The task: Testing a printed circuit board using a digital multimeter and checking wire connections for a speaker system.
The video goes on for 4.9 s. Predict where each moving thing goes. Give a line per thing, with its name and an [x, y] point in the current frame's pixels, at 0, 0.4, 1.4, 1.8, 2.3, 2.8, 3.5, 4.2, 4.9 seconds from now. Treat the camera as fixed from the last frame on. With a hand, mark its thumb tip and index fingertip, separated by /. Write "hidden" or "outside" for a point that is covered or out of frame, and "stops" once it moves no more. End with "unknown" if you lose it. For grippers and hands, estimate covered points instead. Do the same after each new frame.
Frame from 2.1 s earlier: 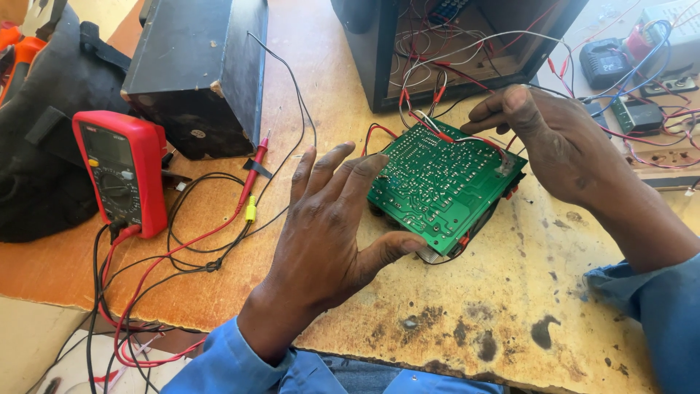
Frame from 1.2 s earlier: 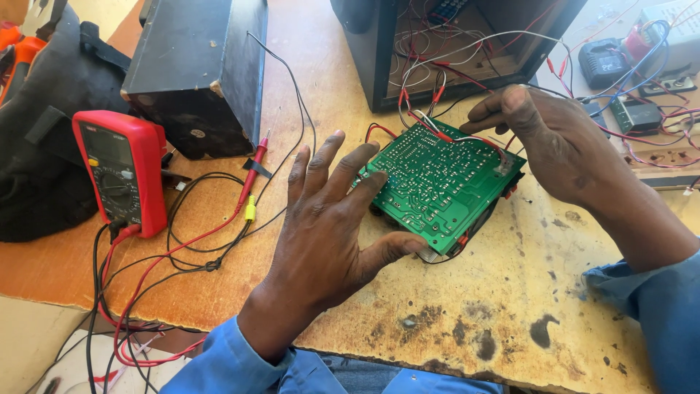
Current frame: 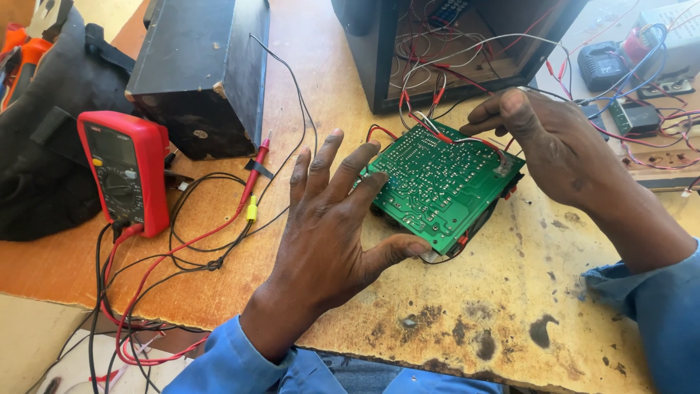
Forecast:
green printed circuit board: [442, 185] [442, 185] [442, 184] [442, 184] [442, 184] [441, 183] [446, 184] [468, 181] [457, 184]
left hand: [425, 253]/[389, 180] [424, 254]/[389, 180] [424, 251]/[389, 180] [425, 250]/[390, 179] [424, 248]/[388, 182] [423, 248]/[386, 181] [431, 249]/[390, 184] [460, 258]/[415, 194] [447, 265]/[413, 198]
right hand: [513, 97]/[471, 124] [514, 99]/[472, 125] [514, 99]/[471, 124] [515, 99]/[475, 123] [535, 113]/[536, 119] [526, 160]/[525, 152] [533, 155]/[519, 158] [543, 131]/[529, 134] [608, 96]/[588, 105]

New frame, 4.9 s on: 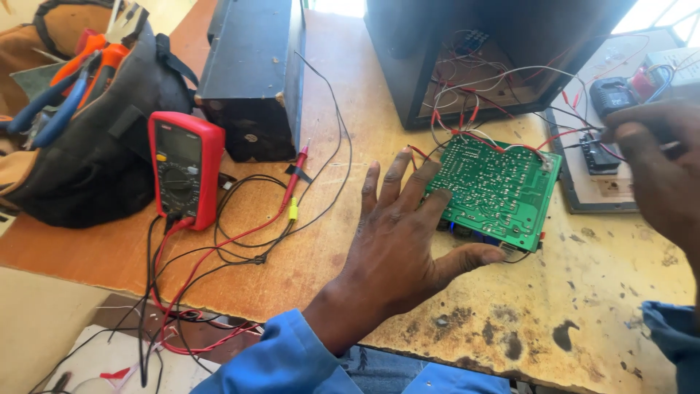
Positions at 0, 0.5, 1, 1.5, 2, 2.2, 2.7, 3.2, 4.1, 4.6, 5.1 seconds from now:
red digital multimeter: [185, 171] [185, 171] [185, 171] [185, 171] [185, 171] [185, 171] [185, 171] [185, 171] [185, 171] [211, 183] [214, 180]
red test probe: [295, 178] [295, 178] [280, 195] [263, 195] [250, 202] [251, 204] [261, 212] [260, 231] [307, 216] [315, 202] [278, 196]
black wire with yellow clip: [293, 210] [293, 210] [293, 210] [293, 210] [256, 242] [259, 242] [256, 241] [265, 179] [278, 172] [277, 167] hidden
left hand: [496, 258]/[451, 203] [293, 194]/[291, 184] [133, 228]/[137, 216] [194, 228]/[188, 219] [205, 255]/[181, 220] [225, 265]/[203, 250] [237, 289]/[231, 266] [211, 260]/[208, 250] [156, 230]/[121, 198] [214, 217]/[168, 184] [217, 206]/[222, 183]
right hand: [624, 123]/[604, 130] [386, 192]/[376, 185] [296, 183]/[288, 185] [296, 195]/[276, 190] [280, 209]/[259, 201] [278, 212]/[260, 204] [274, 208]/[255, 196] [242, 239]/[237, 221] [286, 201]/[277, 182] [264, 182]/[272, 173] [244, 191]/[234, 159]

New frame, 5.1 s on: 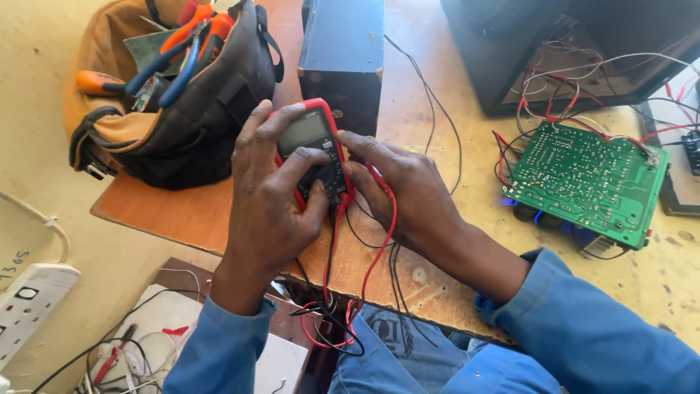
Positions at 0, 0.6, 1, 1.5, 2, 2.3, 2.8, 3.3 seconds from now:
red test probe: [377, 176] [371, 181] [369, 183] [367, 186] stops
left hand: [318, 182]/[326, 159] [318, 183]/[325, 172] [325, 176]/[313, 187] [318, 177]/[318, 167] [327, 170]/[322, 159] stops

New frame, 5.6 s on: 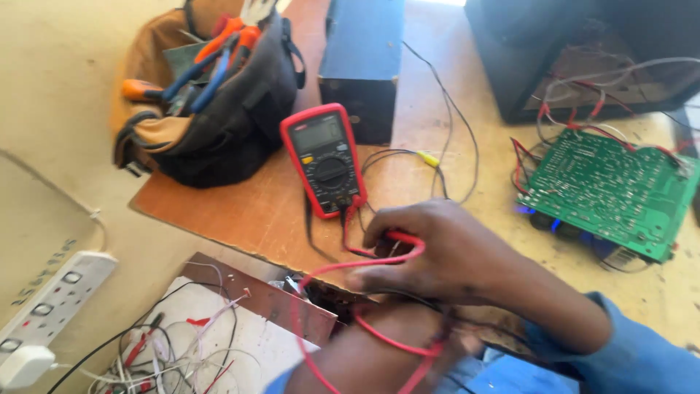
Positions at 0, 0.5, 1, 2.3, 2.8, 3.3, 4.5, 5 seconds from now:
red test probe: [402, 238] [398, 248] [405, 247] [619, 249] [611, 248] [614, 260] [610, 253] [608, 253]
black test probe: hidden hidden [280, 220] [545, 211] [540, 223] [547, 229] [540, 225] [541, 223]
right hand: [355, 283]/[376, 254] [393, 267]/[382, 261] [384, 264]/[384, 246] [615, 255]/[625, 242] [605, 246]/[610, 235] [609, 265]/[612, 249] [608, 252]/[606, 238] [602, 252]/[610, 237]

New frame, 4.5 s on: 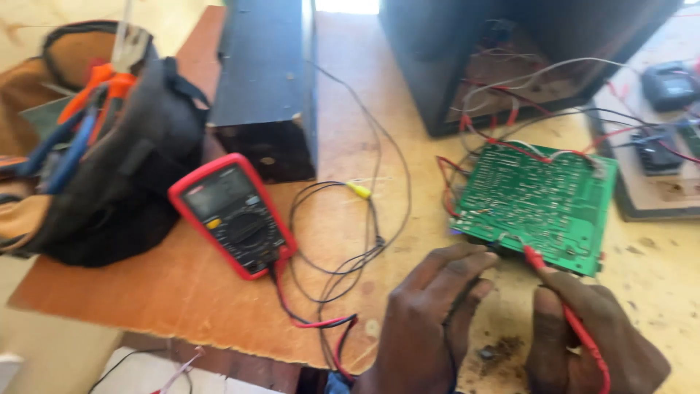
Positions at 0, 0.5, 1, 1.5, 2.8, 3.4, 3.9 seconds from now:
red test probe: [550, 285] [548, 285] [554, 283] [553, 282] [515, 271] stops
black test probe: [476, 268] [476, 266] [477, 271] [477, 269] [453, 265] stops
left hand: [483, 282]/[494, 259] [482, 278]/[491, 253] [485, 281]/[494, 258] [485, 280]/[493, 257] [460, 271]/[468, 248] stops
right hand: [547, 284]/[544, 267] [542, 286]/[547, 265] [549, 280]/[551, 263] [546, 281]/[553, 263] [514, 280]/[514, 257] [508, 276]/[508, 255] [507, 273]/[509, 251]

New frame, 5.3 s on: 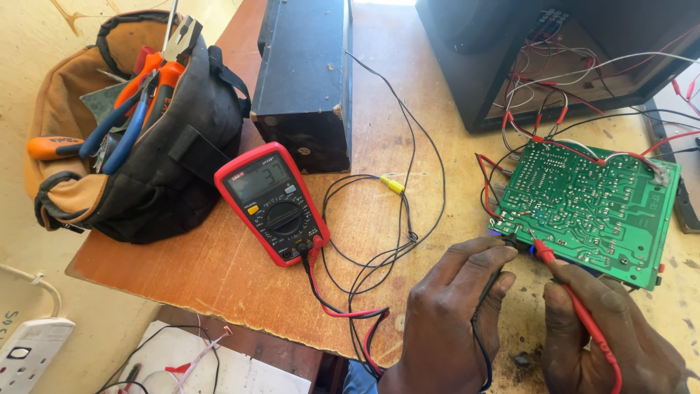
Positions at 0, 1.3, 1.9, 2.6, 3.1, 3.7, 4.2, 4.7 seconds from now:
red test probe: [562, 280] [562, 281] [567, 282] [377, 194] [384, 204] [391, 215] stops
black test probe: [497, 268] [497, 269] [496, 285] [336, 213] stops
left hand: [506, 273]/[514, 248] [508, 273]/[515, 249] [518, 286]/[521, 258] [318, 232]/[354, 174] [460, 242]/[480, 211] [560, 279]/[539, 220] [576, 284]/[540, 223] [589, 290]/[542, 224]
right hand: [558, 280]/[563, 257] [560, 281]/[561, 258] [558, 289]/[564, 267] [385, 231]/[364, 178] [392, 266]/[378, 242] [579, 391]/[579, 381] outside outside

